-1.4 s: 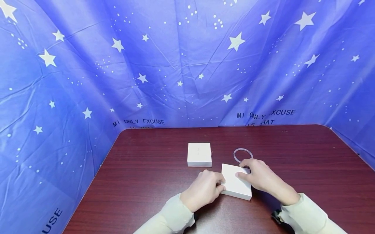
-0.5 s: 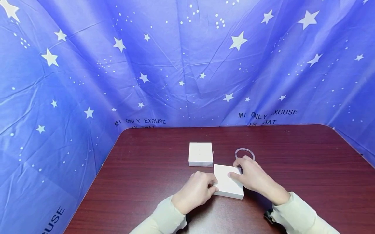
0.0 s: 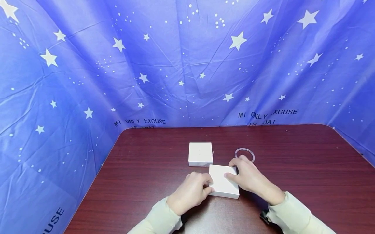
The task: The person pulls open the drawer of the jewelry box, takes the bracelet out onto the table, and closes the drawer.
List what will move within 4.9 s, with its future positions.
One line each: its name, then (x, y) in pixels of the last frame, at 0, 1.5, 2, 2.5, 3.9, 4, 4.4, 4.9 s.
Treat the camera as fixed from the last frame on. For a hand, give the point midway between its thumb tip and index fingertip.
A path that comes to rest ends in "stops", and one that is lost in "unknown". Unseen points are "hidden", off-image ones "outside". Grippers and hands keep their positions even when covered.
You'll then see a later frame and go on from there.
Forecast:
white jewelry box with sliding drawer: (224, 181) (208, 181) (204, 181) stops
left hand: (217, 191) (198, 191) (195, 192) stops
right hand: (233, 173) (219, 173) (215, 173) (213, 173) (212, 172) (213, 171) (222, 169) (221, 183)

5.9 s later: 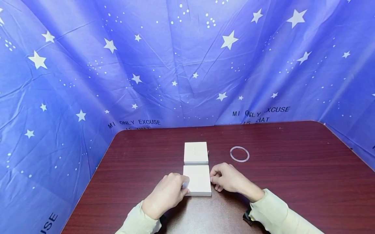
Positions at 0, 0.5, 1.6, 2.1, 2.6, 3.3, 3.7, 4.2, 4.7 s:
right hand: (217, 181) (219, 182) (220, 180) (221, 180) (221, 180) (222, 180) (222, 180) (224, 180) (226, 180)

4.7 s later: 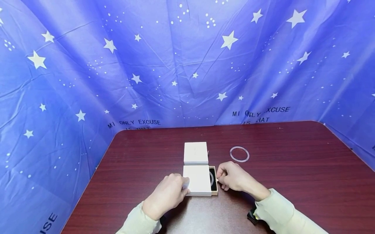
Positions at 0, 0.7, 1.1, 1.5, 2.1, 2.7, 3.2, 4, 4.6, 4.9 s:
right hand: (226, 180) (229, 181) (231, 180) (233, 180) (237, 180) (239, 181) (240, 181) (242, 180) stops

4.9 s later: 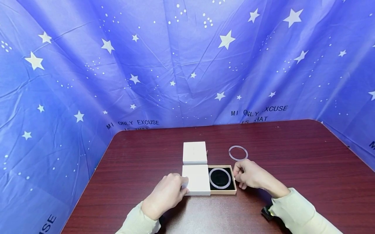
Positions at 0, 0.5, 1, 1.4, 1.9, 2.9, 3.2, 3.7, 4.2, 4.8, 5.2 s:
right hand: (243, 179) (243, 180) (239, 170) (233, 170) (227, 175) (222, 178) stops

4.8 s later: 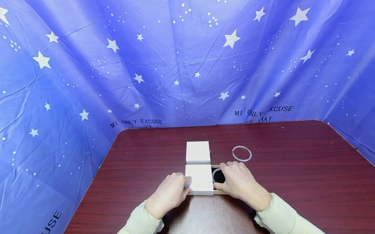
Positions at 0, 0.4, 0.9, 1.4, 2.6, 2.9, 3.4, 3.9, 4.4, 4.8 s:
pale lavender bangle bracelet: (223, 178) (223, 178) (223, 177) (223, 176) (223, 174) (225, 174) (227, 175) (231, 175) (236, 174) (239, 174)
right hand: (224, 179) (224, 178) (223, 178) (224, 177) (224, 175) (226, 176) (228, 175) (232, 175) (237, 176) (239, 176)

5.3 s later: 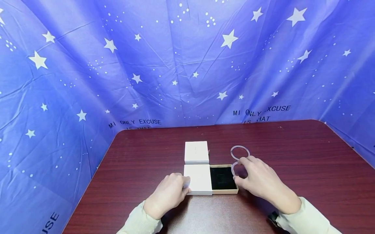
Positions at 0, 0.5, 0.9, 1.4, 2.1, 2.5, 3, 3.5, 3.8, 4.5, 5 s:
pale lavender bangle bracelet: (242, 172) (248, 171) (250, 172) (250, 173) (248, 176) stops
right hand: (244, 171) (249, 170) (250, 170) (250, 172) (249, 178) (249, 179) (248, 178) (248, 178) (247, 177) (247, 169) (239, 167)

